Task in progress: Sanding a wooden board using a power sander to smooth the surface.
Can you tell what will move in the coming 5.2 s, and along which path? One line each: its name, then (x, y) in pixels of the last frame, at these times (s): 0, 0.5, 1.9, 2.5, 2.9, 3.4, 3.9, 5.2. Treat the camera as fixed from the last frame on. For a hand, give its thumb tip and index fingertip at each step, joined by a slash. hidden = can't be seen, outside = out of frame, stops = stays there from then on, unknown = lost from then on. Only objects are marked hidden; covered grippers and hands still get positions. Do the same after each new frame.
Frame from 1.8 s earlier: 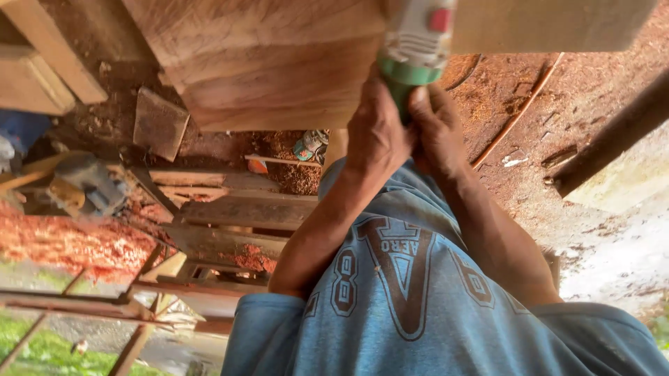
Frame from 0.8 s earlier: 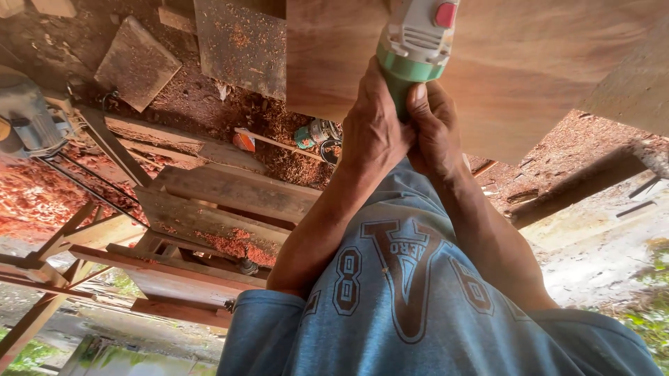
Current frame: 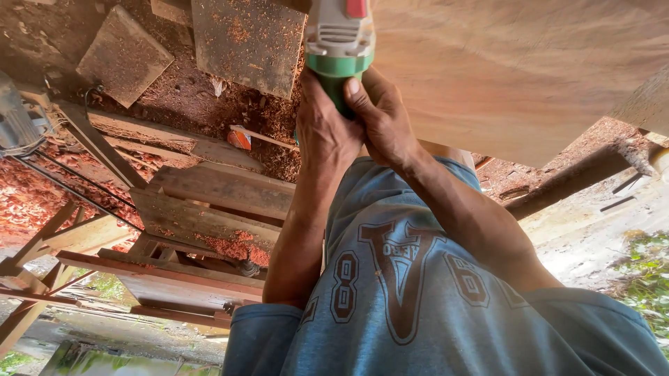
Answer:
green and gray power sander: (340, 52) (393, 81) (571, 138) (417, 108) (333, 111) (451, 140) (564, 156) (421, 7)
left hand: (356, 84)/(319, 66) (402, 109)/(365, 84) (557, 171)/(532, 129) (422, 138)/(386, 107) (348, 133)/(318, 112) (455, 164)/(429, 134) (555, 183)/(532, 143) (435, 50)/(388, 14)
right hand: (351, 85)/(328, 69) (399, 103)/(383, 100) (565, 166)/(543, 171) (421, 140)/(398, 130) (342, 142)/(325, 125) (454, 162)/(436, 150) (567, 178)/(541, 160) (432, 50)/(403, 33)

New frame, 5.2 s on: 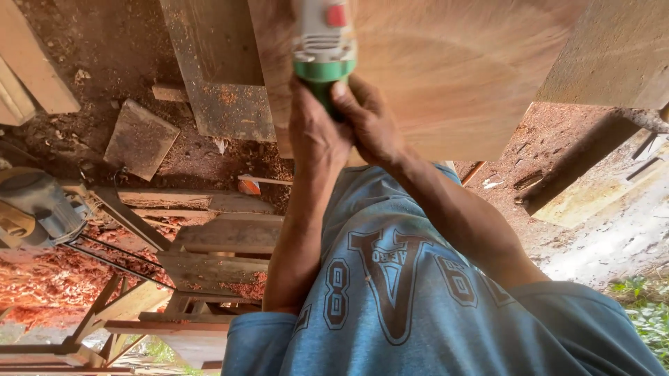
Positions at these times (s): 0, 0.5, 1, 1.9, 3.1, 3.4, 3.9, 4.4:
green and gray power sander: (324, 57) (343, 70) (479, 58) (521, 55) (290, 78) (334, 73) (303, 105) (417, 97)
left hand: (348, 86)/(306, 67) (355, 96)/(331, 83) (487, 89)/(454, 64) (517, 98)/(477, 61) (310, 100)/(266, 83) (351, 106)/(308, 85) (321, 126)/(289, 113) (428, 123)/(389, 100)
right hand: (336, 89)/(318, 79) (352, 89)/(342, 92) (485, 81)/(463, 83) (528, 85)/(498, 90) (299, 102)/(289, 96) (340, 99)/(331, 106) (304, 122)/(300, 124) (426, 115)/(408, 117)

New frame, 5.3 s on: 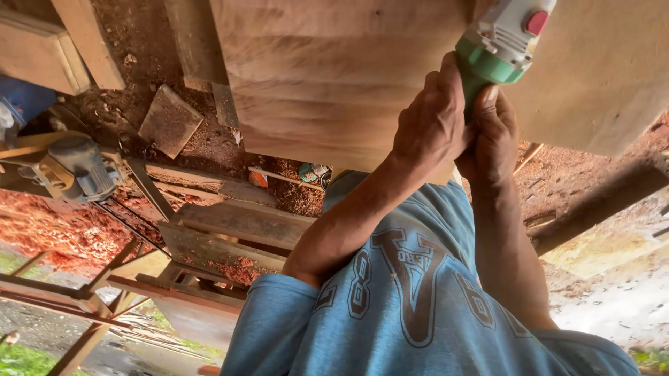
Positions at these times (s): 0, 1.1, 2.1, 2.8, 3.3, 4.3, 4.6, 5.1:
green and gray power sander: (495, 55) (246, 17) (434, 35) (498, 63) (424, 76) (275, 23) (348, 6) outside
left hand: (492, 100)/(454, 59) (266, 50)/(235, 29) (441, 68)/(409, 30) (500, 97)/(464, 53) (428, 108)/(392, 70) (288, 51)/(266, 36) (357, 36)/(331, 15) (471, 41)/(433, 5)
right hand: (490, 88)/(464, 84) (239, 41)/(239, 37) (433, 58)/(413, 57) (493, 93)/(474, 95) (421, 95)/(408, 98) (278, 45)/(274, 50) (351, 30)/(341, 33) (481, 18)/(443, 14)

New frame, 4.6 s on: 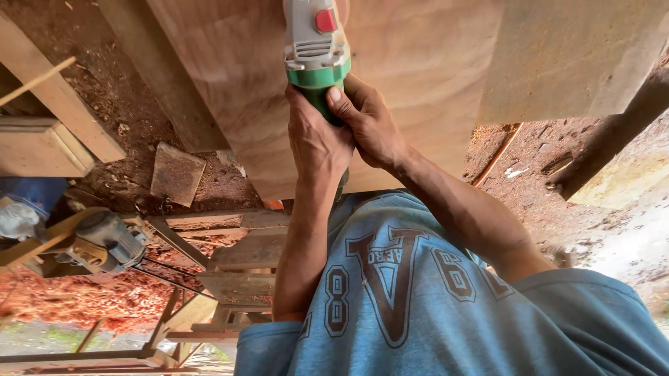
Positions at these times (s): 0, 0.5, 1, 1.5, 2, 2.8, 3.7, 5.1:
green and gray power sander: (318, 65) (426, 30) (487, 12) outside (340, 27) (255, 83) (444, 48) (253, 91)
left hand: (334, 89)/(304, 75) (443, 67)/(397, 42) (498, 54)/(447, 18) (460, 46)/(404, 17) (371, 65)/(315, 39) (272, 103)/(245, 93) (462, 82)/(420, 54) (276, 113)/(244, 102)
right hand: (327, 88)/(318, 89) (447, 57)/(409, 53) (498, 42)/(465, 35) (455, 32)/(419, 28) (349, 52)/(330, 54) (268, 102)/(264, 103) (456, 78)/(428, 71) (259, 111)/(254, 107)

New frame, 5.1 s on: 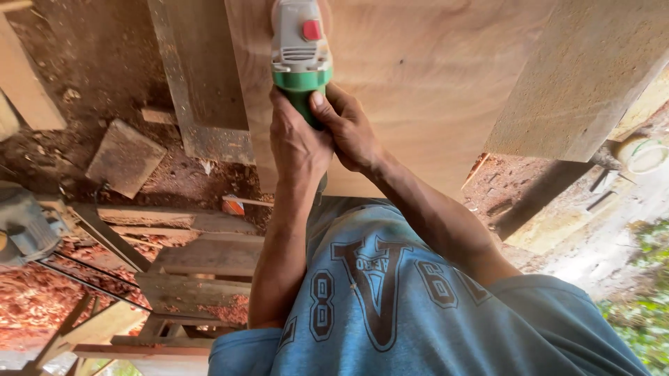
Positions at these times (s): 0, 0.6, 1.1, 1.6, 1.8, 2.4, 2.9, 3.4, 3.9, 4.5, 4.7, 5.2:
green and gray power sander: (302, 71) outside outside outside outside outside outside outside outside outside outside (540, 15)
left hand: (320, 97)/(286, 80) (406, 20)/(362, 1) (493, 16)/outside (535, 32)/outside (554, 21)/outside (518, 20)/outside (412, 33)/(363, 2) (303, 14)/outside (340, 4)/outside (453, 13)/outside (487, 21)/outside (529, 63)/(490, 25)
right hand: (308, 91)/(297, 87) (406, 13)/(375, 18) (501, 3)/(462, 8) (547, 8)/(506, 4) (564, 7)/(522, 18) (541, 12)/(496, 3) (407, 2)/(377, 8) (292, 4)/(272, 6) outside/(308, 2) outside (496, 3)/(452, 3) (552, 47)/(513, 44)

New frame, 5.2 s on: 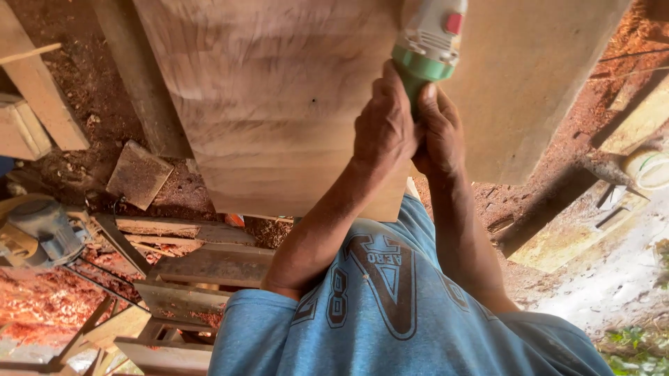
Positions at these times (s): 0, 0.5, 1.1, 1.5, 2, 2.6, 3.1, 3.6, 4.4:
green and gray power sander: (425, 57) (362, 76) (223, 82) (247, 55) (135, 33) (163, 27) (179, 32) (170, 63) (170, 92)
left hand: (429, 99)/(392, 64) (372, 115)/(335, 85) (243, 103)/(217, 92) (276, 105)/(236, 68) (170, 58)/(136, 42) (185, 52)/(157, 36) (198, 68)/(164, 45) (189, 89)/(161, 71) (197, 117)/(165, 100)
right hand: (428, 88)/(404, 83) (366, 103)/(351, 110) (225, 104)/(220, 102) (244, 80)/(237, 85) (124, 48)/(134, 60) (156, 44)/(157, 48) (174, 58)/(170, 56) (165, 84)/(168, 79) (162, 115)/(165, 112)

